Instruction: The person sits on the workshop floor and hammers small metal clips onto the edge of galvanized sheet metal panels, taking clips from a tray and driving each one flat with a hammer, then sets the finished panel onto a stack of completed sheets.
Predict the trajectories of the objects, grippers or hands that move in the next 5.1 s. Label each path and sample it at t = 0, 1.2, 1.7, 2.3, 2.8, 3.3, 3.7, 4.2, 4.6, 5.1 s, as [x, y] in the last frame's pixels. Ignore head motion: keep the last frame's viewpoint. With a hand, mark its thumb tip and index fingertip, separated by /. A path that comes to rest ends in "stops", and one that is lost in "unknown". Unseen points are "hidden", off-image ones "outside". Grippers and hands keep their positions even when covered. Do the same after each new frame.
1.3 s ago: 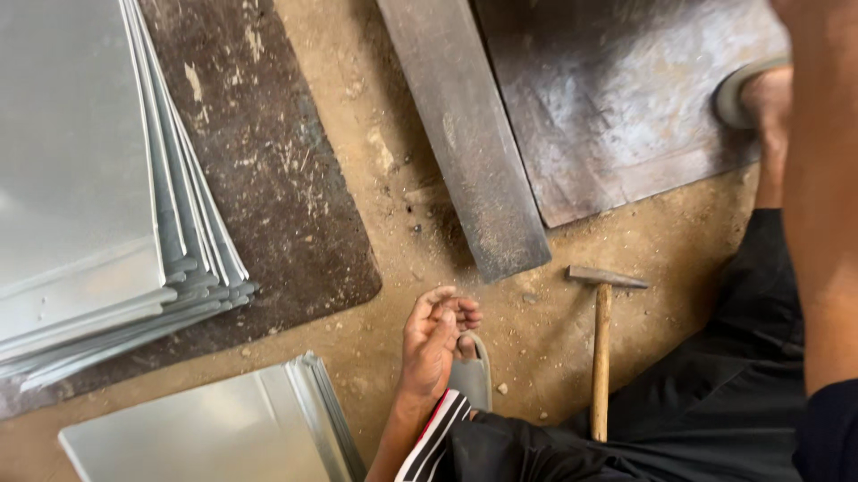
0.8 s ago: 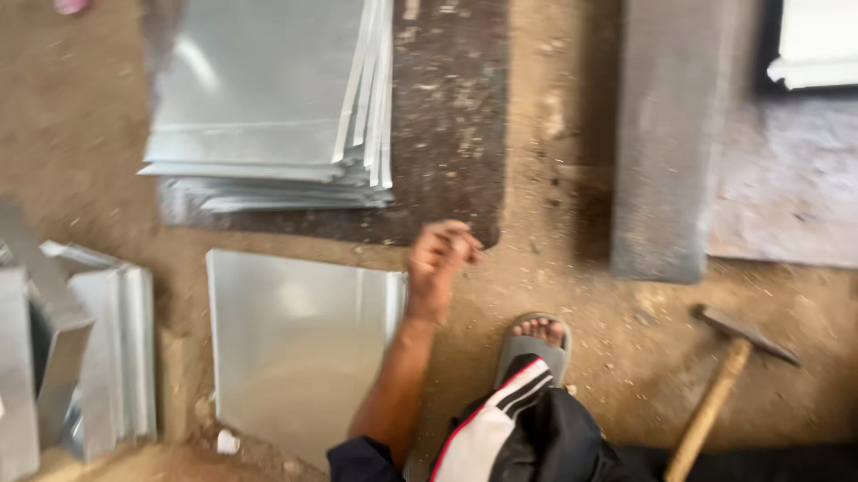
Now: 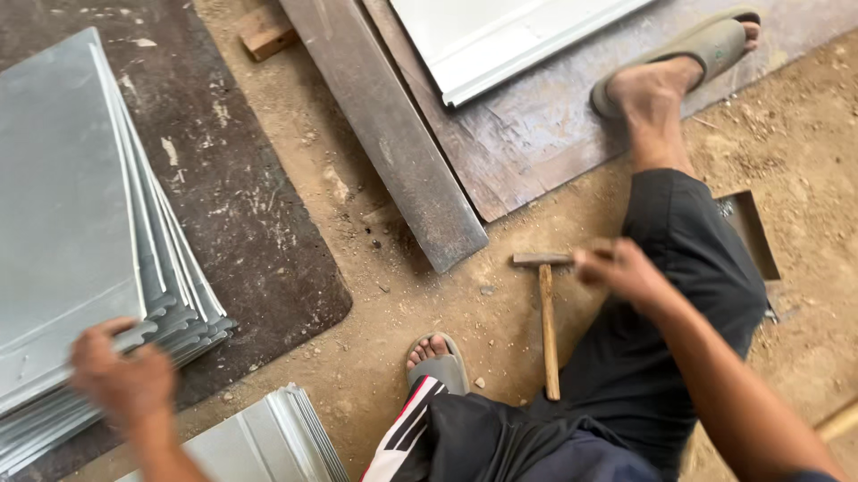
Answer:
galvanized sheet metal panel: [503, 33] hidden [415, 143] [406, 197] [341, 161] [386, 161] stops
large light wooden mallet: [837, 423] [837, 423] [837, 423] [837, 423] [837, 423] outside outside [753, 377] outside outside
left hand: [137, 340]/[118, 335] [473, 208]/[464, 195] [407, 301]/[391, 264] [353, 341]/[362, 327] [321, 323]/[340, 301] [477, 316]/[479, 296] [567, 341]/[578, 319] [553, 330]/[562, 307] [561, 333]/[572, 309] [559, 334]/[568, 310]

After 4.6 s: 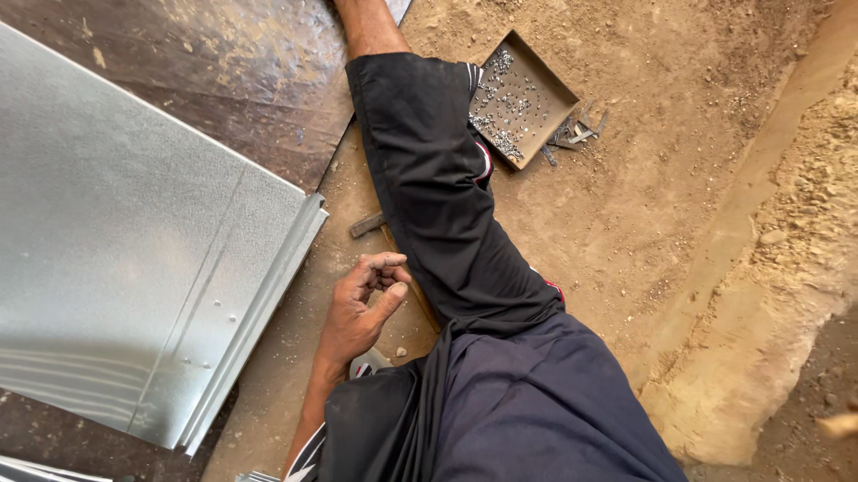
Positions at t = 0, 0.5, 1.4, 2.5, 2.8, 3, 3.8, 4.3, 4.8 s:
metal hammer with wooden handle: [406, 268] [406, 268] [406, 268] [406, 268] [406, 268] [406, 268] [422, 209] [413, 222] [411, 222]
large light wooden mallet: [839, 424] [795, 441] hidden hidden hidden hidden hidden hidden hidden
small thin metal clip: hidden hidden [417, 279] [327, 213] [327, 222] [330, 229] [319, 231] [316, 240] [298, 272]
left hand: [402, 289]/[400, 259] [401, 290]/[397, 262] [395, 284]/[385, 259] [322, 239]/[306, 236] [326, 235]/[310, 225] [330, 232]/[319, 224] [324, 237]/[311, 231] [327, 237]/[314, 233] [304, 269]/[287, 269]
right hand: [787, 326]/[801, 328] [791, 267]/[796, 265] [438, 276]/[441, 270] [344, 181]/[338, 183] [337, 204]/[325, 202] [369, 211]/[374, 202] [426, 225]/[448, 244] [420, 233]/[441, 249] [420, 243]/[436, 257]

